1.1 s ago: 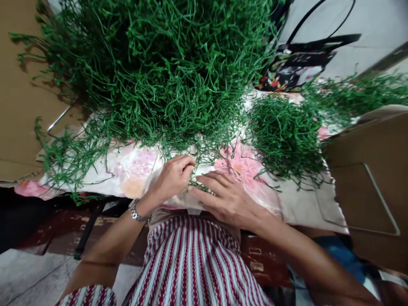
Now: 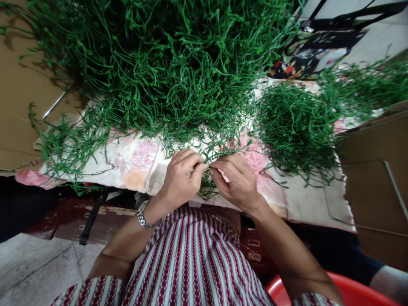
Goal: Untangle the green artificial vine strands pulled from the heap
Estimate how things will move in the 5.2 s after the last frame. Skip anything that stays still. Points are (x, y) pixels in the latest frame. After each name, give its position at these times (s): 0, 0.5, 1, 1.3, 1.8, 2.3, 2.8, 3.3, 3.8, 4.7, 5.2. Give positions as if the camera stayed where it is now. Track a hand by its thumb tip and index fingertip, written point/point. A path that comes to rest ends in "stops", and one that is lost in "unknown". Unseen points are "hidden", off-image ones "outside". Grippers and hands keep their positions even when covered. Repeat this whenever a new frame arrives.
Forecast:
bunch of green artificial vine strands: (207, 182) (207, 180) (209, 179) (209, 177) (208, 181) (206, 185) (204, 187) (201, 187) (204, 187) stops
left hand: (204, 163)/(203, 168) (199, 162)/(200, 168) (200, 167)/(206, 169) (206, 170)/(210, 169) (199, 165)/(201, 165) (207, 174)/(207, 175) (194, 180)/(192, 190) (199, 178)/(201, 183) (201, 176)/(201, 181) (203, 188)/(194, 195) (200, 186)/(195, 191)
right hand: (212, 170)/(211, 166) (215, 175)/(210, 169) (209, 179)/(204, 179) (206, 177)/(206, 178) (265, 154)/(260, 145) (214, 170)/(210, 168) (218, 178)/(216, 183) (258, 171)/(249, 175) (202, 184)/(207, 182) (208, 190)/(211, 193) (209, 184)/(207, 187)

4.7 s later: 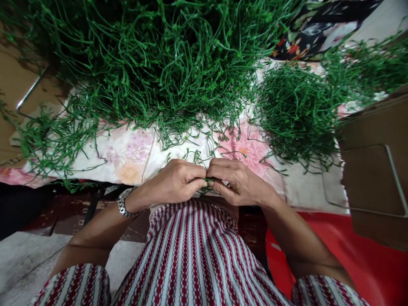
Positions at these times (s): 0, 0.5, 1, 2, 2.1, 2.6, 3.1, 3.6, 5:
bunch of green artificial vine strands: (208, 183) (207, 181) (206, 190) (203, 179) (203, 184) (197, 182) (196, 178) (194, 178) (200, 174)
left hand: (204, 180)/(195, 187) (201, 178)/(196, 183) (200, 188)/(192, 196) (198, 165)/(194, 176) (201, 177)/(194, 187) (198, 173)/(190, 180) (198, 153)/(199, 155) (200, 154)/(200, 154) (201, 151)/(201, 133)
right hand: (210, 181)/(212, 185) (211, 176)/(208, 179) (210, 190)/(219, 195) (204, 171)/(207, 175) (203, 182)/(211, 187) (226, 180)/(228, 185) (194, 165)/(194, 153) (194, 167)/(193, 164) (204, 160)/(203, 156)

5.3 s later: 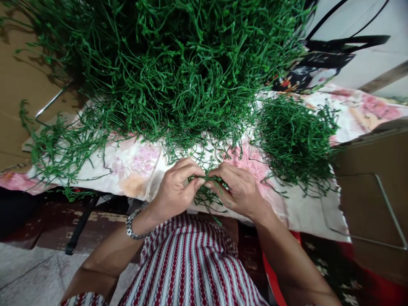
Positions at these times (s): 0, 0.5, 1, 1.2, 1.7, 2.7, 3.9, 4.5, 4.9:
bunch of green artificial vine strands: (207, 192) (207, 193) (207, 199) (210, 200) (212, 195) (205, 189) (207, 190) (206, 193) (210, 191)
left hand: (201, 177)/(205, 179) (203, 176)/(204, 180) (194, 190)/(195, 201) (195, 194)/(196, 203) (203, 185)/(202, 193) (202, 168)/(197, 172) (206, 162)/(203, 166) (209, 170)/(204, 176) (210, 170)/(208, 162)
right hand: (210, 181)/(210, 178) (206, 180)/(203, 173) (216, 191)/(215, 196) (220, 192)/(221, 199) (214, 189)/(214, 190) (245, 167)/(250, 170) (203, 174)/(206, 180) (215, 179)/(207, 179) (210, 173)/(208, 175)

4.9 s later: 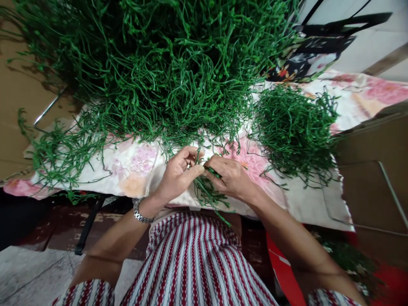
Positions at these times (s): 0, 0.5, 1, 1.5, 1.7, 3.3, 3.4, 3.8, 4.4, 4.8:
bunch of green artificial vine strands: (207, 187) (206, 198) (207, 198) (206, 197) (201, 194) (205, 186) (205, 186) (204, 190) (205, 195) (207, 195)
left hand: (205, 167)/(203, 159) (203, 183)/(199, 192) (210, 181)/(205, 188) (209, 177)/(203, 183) (207, 169)/(201, 176) (209, 150)/(207, 157) (210, 150)/(210, 157) (209, 156)/(214, 159) (205, 164)/(201, 170) (210, 167)/(208, 171)
right hand: (206, 169)/(205, 172) (206, 189)/(215, 192) (213, 186)/(215, 189) (226, 177)/(225, 184) (244, 162)/(237, 171) unknown

